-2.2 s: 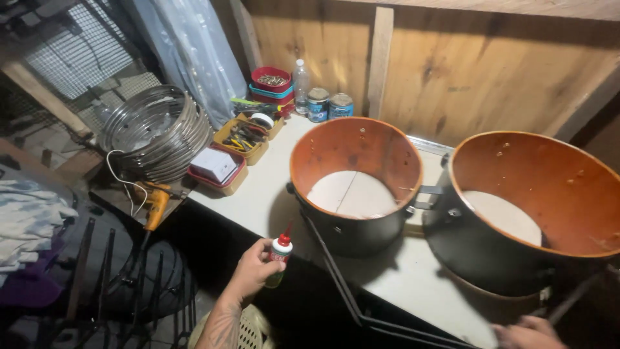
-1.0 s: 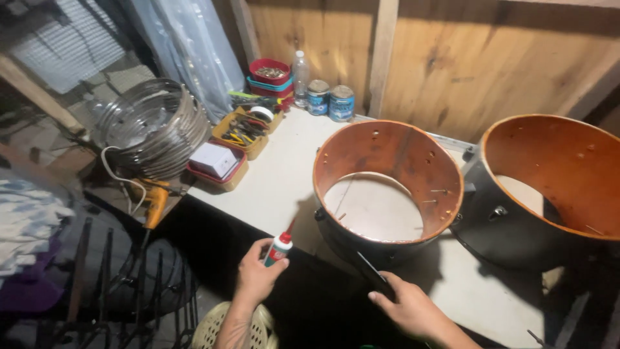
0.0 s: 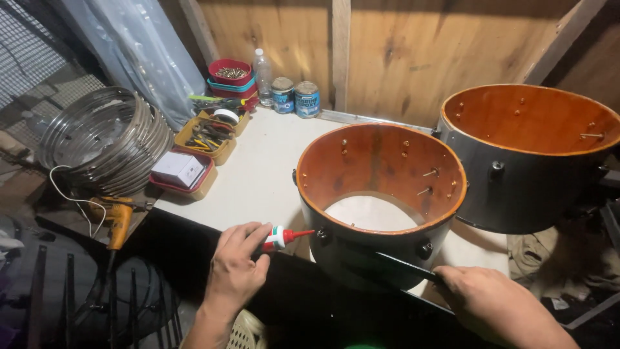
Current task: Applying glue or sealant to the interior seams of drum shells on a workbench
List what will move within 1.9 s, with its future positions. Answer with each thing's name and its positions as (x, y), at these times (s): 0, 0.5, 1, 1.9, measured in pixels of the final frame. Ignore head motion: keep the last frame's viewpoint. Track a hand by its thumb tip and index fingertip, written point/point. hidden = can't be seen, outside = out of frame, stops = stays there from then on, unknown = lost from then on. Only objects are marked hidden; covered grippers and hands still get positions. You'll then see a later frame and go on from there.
small squeeze bottle with red nozzle: (272, 238) (281, 229) (284, 227) (290, 225)
left hand: (259, 255)/(270, 225) (265, 238)/(282, 217) (267, 241)/(287, 216) (262, 237)/(291, 218)
right hand: (450, 299)/(454, 298) (449, 299)/(452, 299) (440, 304)/(453, 301) (457, 316)/(445, 302)

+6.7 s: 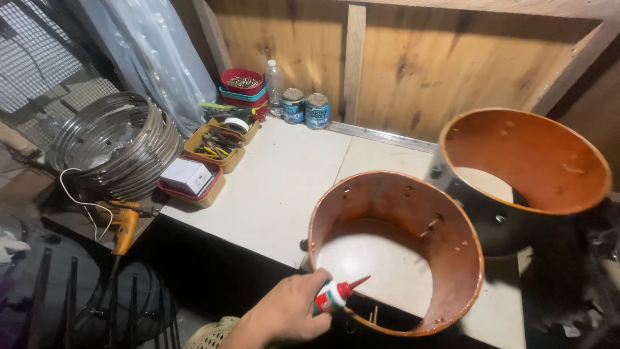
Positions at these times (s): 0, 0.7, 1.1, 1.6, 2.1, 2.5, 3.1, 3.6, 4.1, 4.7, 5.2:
small squeeze bottle with red nozzle: (329, 298) outside (321, 297) (337, 346) outside (306, 323) (303, 308) (299, 300) (321, 285) (363, 275) (352, 186)
smaller black drum shell with orange interior: (518, 178) (430, 154) (430, 154) (410, 152) (365, 160) (374, 164) stops
larger black drum shell with orange interior: (395, 257) (402, 282) (402, 282) (421, 291) (448, 289) (450, 292) (457, 302) (456, 300) (446, 295) (486, 291) (515, 289)
angular black metal frame: hidden (568, 232) (568, 232) (554, 208) (517, 179) (523, 183) (523, 183) (523, 183) (523, 183) (525, 169) (528, 151)
left hand: (326, 316)/(329, 292) outside/(393, 344) (313, 314)/(329, 294) outside/(337, 346) outside (317, 344)/(314, 310) (293, 327)/(305, 291) (292, 319)/(301, 283) (319, 304)/(325, 266) (366, 295)/(373, 267) (353, 199)/(352, 178)
right hand: outside outside/(580, 331) (539, 348)/outside (542, 309)/(549, 334) (540, 239)/(536, 260) (563, 324)/(563, 310) outside outside outside outside (572, 341)/outside

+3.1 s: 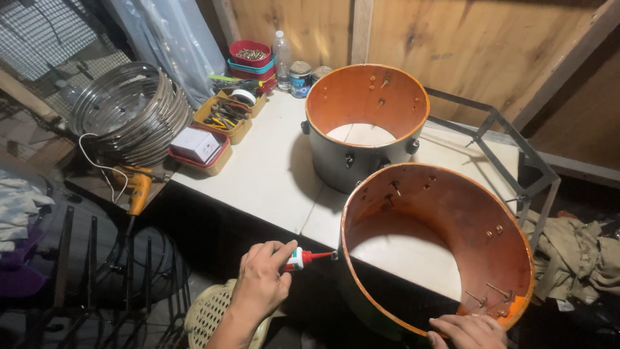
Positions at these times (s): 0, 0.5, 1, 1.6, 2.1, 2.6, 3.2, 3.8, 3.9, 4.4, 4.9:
small squeeze bottle with red nozzle: (293, 259) (289, 251) (308, 236) (347, 227) (347, 151) (329, 194) (377, 233) (385, 227) stops
smaller black drum shell with orange interior: (365, 126) (365, 126) (365, 126) (372, 128) (373, 130) (349, 156) (351, 165) stops
larger black drum shell with orange interior: (436, 257) (437, 257) (433, 258) (471, 255) (497, 251) (512, 267) (522, 272) (525, 273) stops
angular black metal frame: (513, 147) (513, 147) (513, 147) (518, 135) (522, 115) (485, 119) (495, 124) stops
left hand: (283, 274)/(296, 244) (282, 268)/(292, 236) (306, 252)/(314, 220) (348, 244)/(358, 221) (347, 163)/(348, 144) (335, 207)/(331, 185) (367, 249)/(379, 221) (363, 240)/(387, 217) (366, 233)/(388, 216) stops
right hand: (431, 325)/(432, 319) (433, 328)/(433, 320) (431, 333)/(433, 322) outside/(508, 332) (547, 301)/(553, 330) (604, 288)/(591, 304) (600, 284)/(594, 294) stops

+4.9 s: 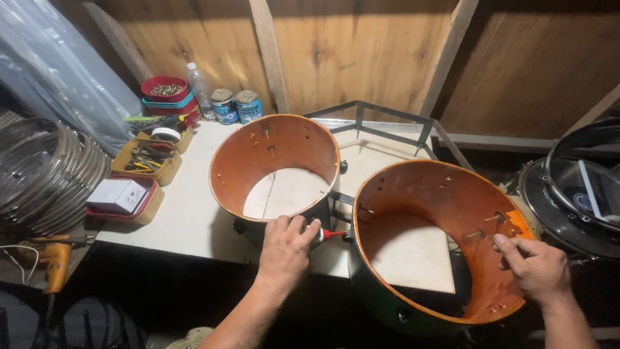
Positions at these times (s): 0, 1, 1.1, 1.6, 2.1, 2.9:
small squeeze bottle with red nozzle: (318, 235) (296, 238) (280, 245) (223, 291) (199, 304) (208, 302)
larger black drum shell with orange interior: (442, 247) (442, 247) (442, 247) (452, 248) (436, 244) (422, 236)
angular black metal frame: (392, 119) (392, 119) (392, 119) (393, 121) (380, 122) (352, 124)
left hand: (298, 242)/(316, 224) (295, 255)/(294, 224) (282, 259)/(277, 229) (235, 297)/(219, 277) (208, 312)/(195, 291) (215, 311)/(209, 290)
right hand: (498, 238)/(496, 252) (498, 238)/(498, 258) (499, 238)/(499, 259) (509, 233)/(507, 248) (364, 289)/(378, 260) (375, 246)/(390, 249)

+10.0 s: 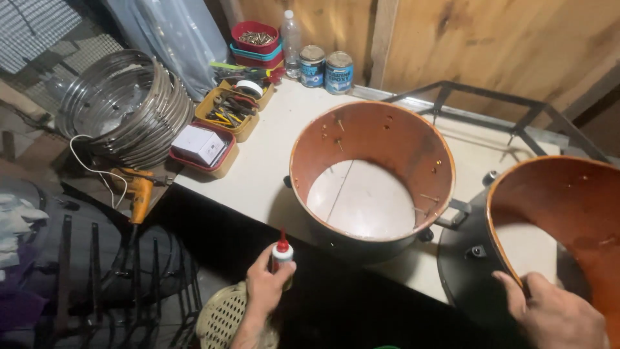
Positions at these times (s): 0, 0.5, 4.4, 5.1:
small squeeze bottle with red nozzle: (282, 260) (290, 255) (298, 102) (298, 102)
larger black drum shell with orange interior: (547, 252) (553, 258) (550, 238) (535, 252)
left hand: (293, 266)/(285, 248) (292, 276)/(296, 242) (284, 109)/(274, 98) (232, 234)/(229, 228)
right hand: (498, 280)/(531, 302) (493, 285)/(522, 302) (499, 289)/(515, 285) (478, 278)/(509, 291)

